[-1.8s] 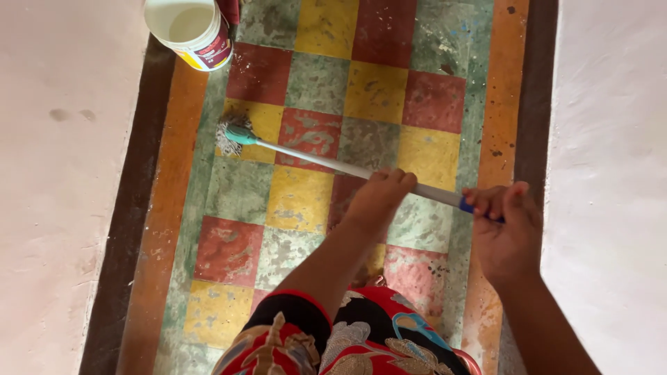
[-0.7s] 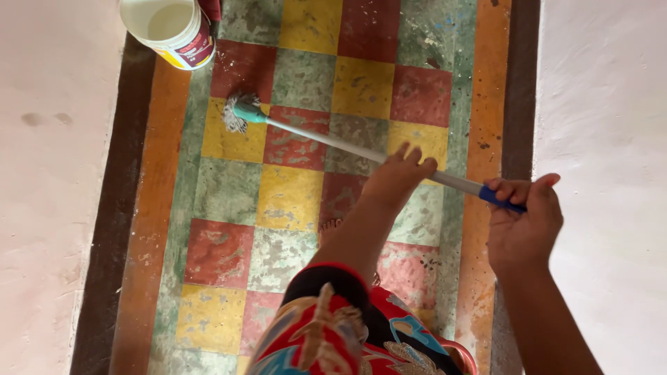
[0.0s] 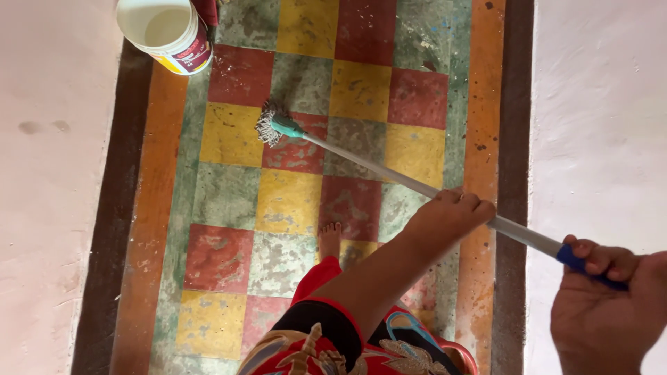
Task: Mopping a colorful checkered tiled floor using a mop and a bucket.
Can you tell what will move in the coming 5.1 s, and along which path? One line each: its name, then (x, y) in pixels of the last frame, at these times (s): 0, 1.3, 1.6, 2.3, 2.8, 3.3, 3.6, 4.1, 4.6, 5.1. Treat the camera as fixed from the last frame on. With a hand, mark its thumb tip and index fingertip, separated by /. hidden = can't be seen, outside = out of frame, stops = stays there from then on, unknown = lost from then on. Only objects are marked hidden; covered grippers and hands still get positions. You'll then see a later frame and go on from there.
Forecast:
string mop with silver handle and teal head: (412, 184) (385, 135) (365, 100) (368, 98) (361, 61) (370, 82) (369, 82) (435, 125) (401, 92) (421, 118)
left hand: (471, 216)/(480, 207) (424, 163)/(437, 158) (399, 124)/(407, 117) (407, 128)/(414, 121) (408, 85)/(411, 74) (407, 112)/(411, 103) (410, 111)/(410, 99) (499, 154)/(501, 139) (447, 112)/(453, 95) (478, 135)/(478, 125)
right hand: (660, 275)/(618, 293) (561, 194)/(525, 215) (503, 129)/(479, 145) (523, 132)/(496, 155) (486, 63)/(461, 81) (513, 100)/(484, 124) (516, 93)/(487, 120) outside/(641, 185) (600, 71)/(567, 107) (653, 113)/(618, 152)

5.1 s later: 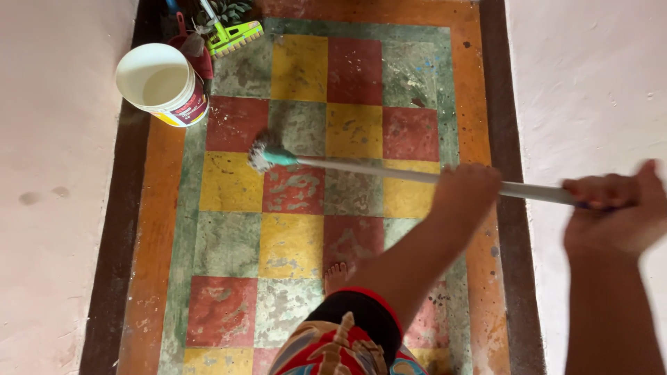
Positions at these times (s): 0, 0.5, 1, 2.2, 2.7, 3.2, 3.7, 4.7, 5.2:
string mop with silver handle and teal head: (427, 178) (420, 167) (376, 177) (340, 184) (387, 174) (331, 200) (395, 210) (330, 218) (347, 229)
left hand: (486, 194)/(484, 184) (477, 175)/(480, 163) (432, 182)/(431, 176) (403, 183)/(408, 177) (450, 169)/(457, 163) (390, 204)/(397, 197) (461, 212)/(460, 204) (387, 217)/(393, 207) (397, 234)/(402, 225)
right hand: (652, 176)/(625, 213) (638, 132)/(607, 172) (552, 140)/(538, 173) (512, 138)/(497, 170) (590, 108)/(566, 152) (496, 169)/(483, 200) (617, 166)/(603, 217) (499, 167)/(494, 204) (508, 187)/(505, 225)

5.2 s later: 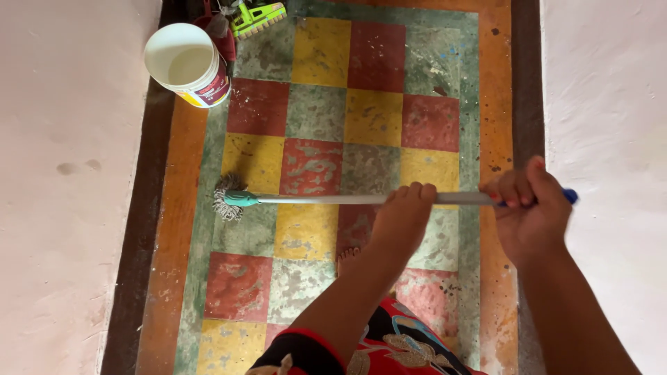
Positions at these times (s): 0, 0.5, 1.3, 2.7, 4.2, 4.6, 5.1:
string mop with silver handle and teal head: (373, 199) (353, 201) (384, 188) (402, 189) (397, 182) (334, 197) (405, 188)
left hand: (422, 208)/(427, 199) (404, 209)/(408, 196) (429, 195)/(436, 182) (471, 193)/(464, 186) (447, 185)/(450, 177) (393, 196)/(385, 186) (490, 179)/(484, 171)
right hand: (542, 159)/(535, 198) (511, 163)/(507, 195) (552, 129)/(551, 169) (610, 123)/(605, 174) (569, 117)/(565, 156) (459, 147)/(457, 170) (575, 111)/(569, 151)

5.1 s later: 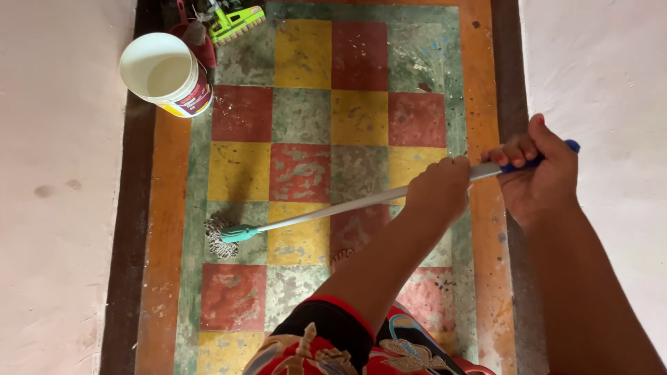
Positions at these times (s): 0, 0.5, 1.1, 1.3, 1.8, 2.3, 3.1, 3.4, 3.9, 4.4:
string mop with silver handle and teal head: (381, 197) (319, 218) (356, 211) (368, 218) (314, 232) (365, 220) (354, 262) (413, 261) (400, 275) (338, 280)
left hand: (466, 183)/(459, 175) (390, 205)/(391, 198) (429, 202)/(427, 191) (444, 215)/(442, 207) (378, 227)/(382, 219) (426, 221)/(429, 209) (408, 253)/(410, 241) (470, 254)/(477, 241) (461, 271)/(466, 262) (408, 265)/(402, 255)
right hand: (541, 114)/(537, 154) (441, 163)/(442, 184) (502, 143)/(503, 173) (521, 161)/(520, 195) (438, 190)/(435, 209) (513, 162)/(509, 193) (484, 220)/(475, 243) (597, 201)/(578, 232) (560, 238)/(551, 262) (466, 236)/(461, 255)

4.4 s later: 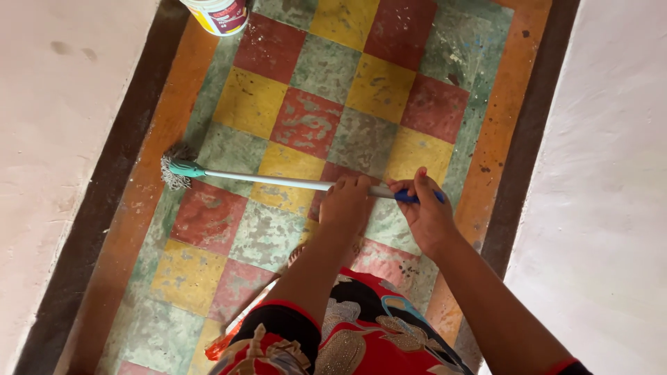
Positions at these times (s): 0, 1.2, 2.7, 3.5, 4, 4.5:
string mop with silver handle and teal head: (302, 183) (343, 200) (371, 202) (331, 199) (369, 205) (282, 203)
left hand: (370, 196)/(368, 185) (403, 218)/(409, 211) (437, 225)/(449, 214) (392, 213)/(396, 206) (434, 225)/(437, 213) (345, 218)/(349, 206)
right hand: (429, 172)/(419, 191) (495, 195)/(481, 219) (570, 193)/(538, 225) (476, 187)/(464, 211) (540, 186)/(523, 222) (407, 188)/(398, 207)

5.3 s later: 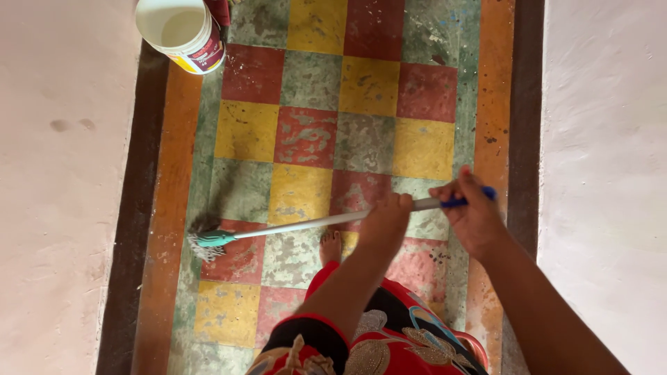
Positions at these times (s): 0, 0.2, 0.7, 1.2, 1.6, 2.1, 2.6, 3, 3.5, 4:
string mop with silver handle and teal head: (338, 219) (324, 221) (426, 203) (426, 216) (338, 215) (419, 210) (364, 181) (355, 172) (416, 190) (329, 164)
left hand: (401, 216)/(404, 205) (386, 217)/(389, 206) (515, 210)/(521, 194) (506, 227)/(520, 213) (399, 221)/(412, 213) (486, 229)/(510, 212) (432, 187)/(444, 180) (426, 171)/(434, 167) (485, 209)/(494, 203) (388, 170)/(389, 162)
right hand: (470, 171)/(466, 193) (448, 173)/(443, 194) (665, 144)/(638, 191) (662, 182)/(620, 234) (467, 193)/(461, 213) (628, 194)/(609, 233) (519, 158)/(507, 180) (511, 141)/(501, 161) (608, 185)/(583, 221) (459, 148)/(449, 169)

